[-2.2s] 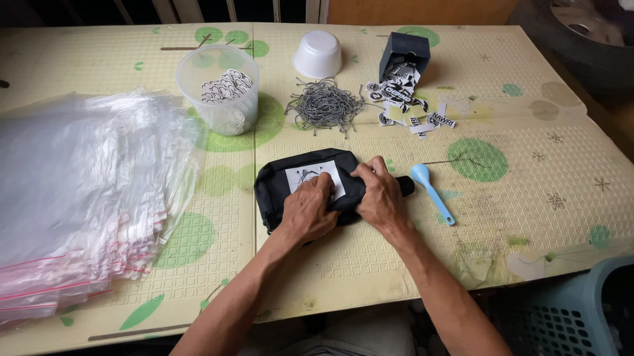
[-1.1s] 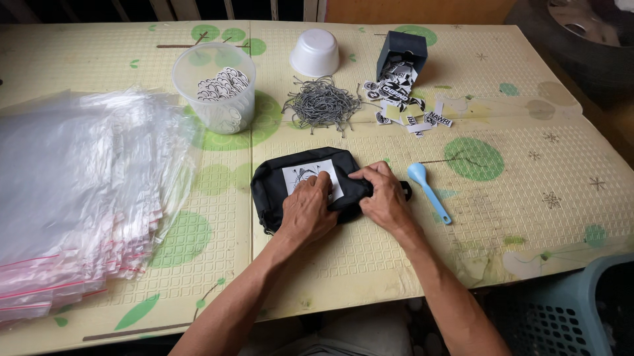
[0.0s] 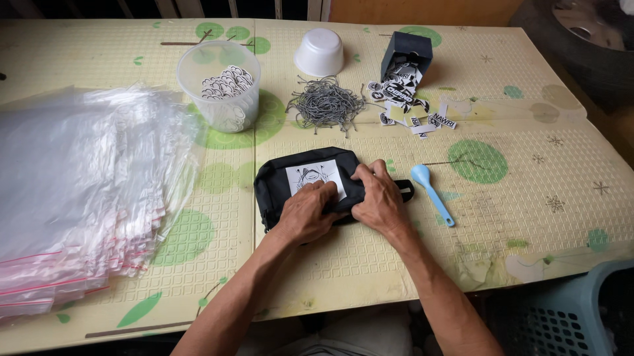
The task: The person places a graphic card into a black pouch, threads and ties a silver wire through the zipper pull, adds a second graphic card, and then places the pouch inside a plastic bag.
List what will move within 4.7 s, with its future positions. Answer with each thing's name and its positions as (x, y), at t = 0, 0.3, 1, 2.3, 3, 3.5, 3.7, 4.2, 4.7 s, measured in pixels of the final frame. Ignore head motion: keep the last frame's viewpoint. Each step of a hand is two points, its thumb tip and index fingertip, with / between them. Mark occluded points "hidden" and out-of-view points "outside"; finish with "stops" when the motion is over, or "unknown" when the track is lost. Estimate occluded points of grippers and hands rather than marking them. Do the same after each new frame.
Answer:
left hand: (335, 218)/(334, 204) (334, 218)/(333, 205) (334, 216)/(329, 207) (301, 218)/(309, 210) (267, 225)/(278, 216) (279, 230)/(282, 223) (278, 228)/(281, 224) (292, 232)/(284, 224) (290, 228)/(284, 227)
right hand: (365, 204)/(355, 180) (363, 207)/(354, 184) (360, 203)/(354, 181) (354, 206)/(350, 183) (328, 223)/(332, 214) (304, 232)/(315, 236) (307, 233)/(319, 230) (310, 229)/(316, 227) (314, 225)/(310, 219)

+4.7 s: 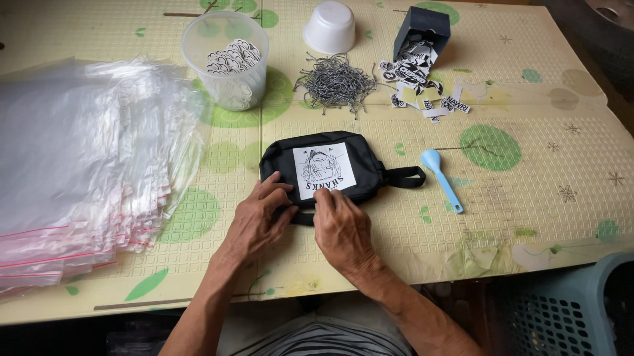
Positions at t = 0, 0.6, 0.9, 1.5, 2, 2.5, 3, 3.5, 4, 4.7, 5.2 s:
left hand: (296, 209)/(290, 207) (304, 213)/(303, 199) (310, 203)/(309, 204) (309, 202)/(306, 202) (310, 203)/(307, 202) (310, 202)/(307, 201) (311, 201)/(306, 201) (309, 202)/(307, 204) (333, 201)/(326, 198) (342, 187)/(336, 188) (342, 192)/(337, 192)
right hand: (320, 206)/(316, 199) (332, 205)/(338, 205) (313, 206)/(321, 205) (337, 213)/(346, 198) (360, 195)/(369, 177) (354, 202)/(364, 173) (360, 199)/(370, 186) (321, 207)/(326, 210) (373, 206)/(377, 209) (362, 194)/(369, 186) (366, 184)/(366, 164)

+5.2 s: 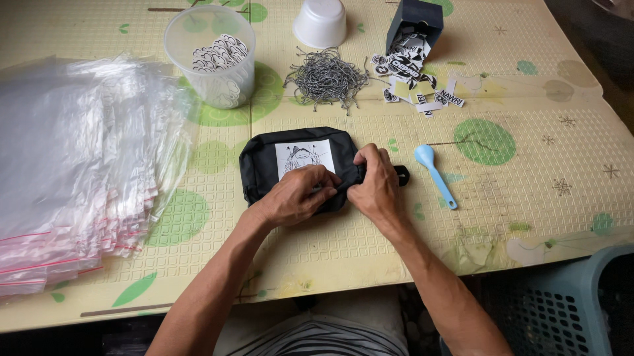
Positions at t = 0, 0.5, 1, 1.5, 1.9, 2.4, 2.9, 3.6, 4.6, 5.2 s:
right hand: (359, 182)/(359, 162) (363, 184)/(371, 169) (351, 200)/(357, 193) (332, 202)/(348, 191) (333, 196)/(341, 191) (344, 203)/(351, 206) (352, 185)/(364, 165) (342, 177)/(361, 158) (347, 193)/(353, 190) (352, 200)/(354, 196)

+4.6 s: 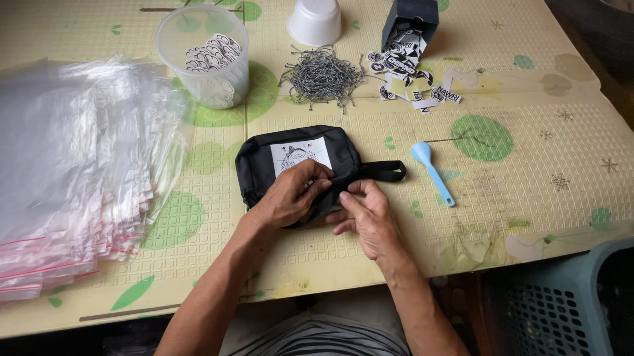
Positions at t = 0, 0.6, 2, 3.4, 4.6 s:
left hand: (327, 183)/(324, 184) (330, 189)/(326, 190) (331, 192)/(328, 188) (330, 191)/(328, 189) (340, 185)/(339, 187)
right hand: (343, 193)/(348, 189) (347, 199)/(349, 195) (362, 190)/(361, 189) (357, 191)/(366, 187) (363, 187)/(373, 172)

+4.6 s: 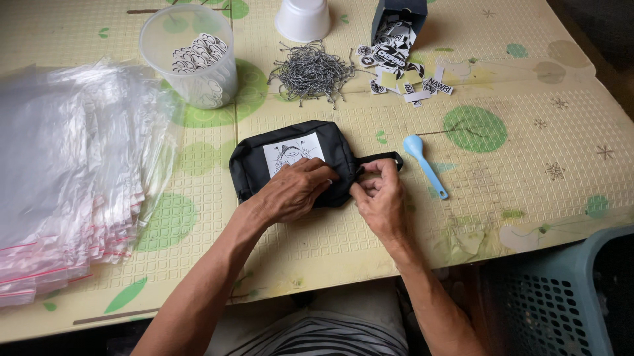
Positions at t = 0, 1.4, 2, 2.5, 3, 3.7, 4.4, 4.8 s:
left hand: (330, 182)/(330, 184) (316, 202)/(333, 187) (325, 193)/(323, 198) (321, 198)/(317, 178) (322, 197)/(314, 166) (325, 152)/(309, 143) (317, 137)/(304, 136) (314, 135)/(301, 136)
right hand: (354, 183)/(364, 168) (345, 196)/(350, 194) (352, 191)/(358, 189) (327, 169)/(326, 148) (320, 171)/(313, 152) (361, 78)/(356, 77) (362, 75)/(351, 70) (357, 81)/(353, 80)

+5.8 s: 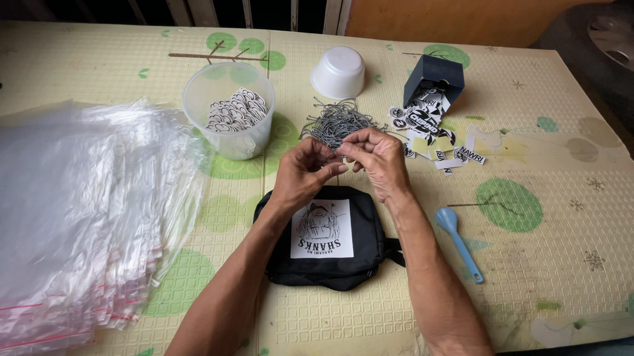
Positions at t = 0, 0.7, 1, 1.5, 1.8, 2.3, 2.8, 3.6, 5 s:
thin silver-grey string: (337, 158) (331, 163) (328, 163) (326, 163) (324, 161) (325, 163) (319, 153) (316, 154) (384, 276)
left hand: (346, 167)/(333, 155) (331, 153)/(323, 145) (329, 151)/(321, 144) (325, 147)/(315, 141) (324, 146)/(316, 140) (318, 147)/(311, 139) (319, 151)/(313, 143) (314, 149)/(307, 144) (366, 278)/(366, 276)
right hand: (340, 144)/(344, 138) (332, 157)/(329, 145) (328, 156)/(328, 147) (325, 158)/(322, 153) (318, 160)/(319, 155) (322, 161)/(320, 155) (319, 162)/(322, 146) (322, 153)/(320, 155) (392, 278)/(392, 282)

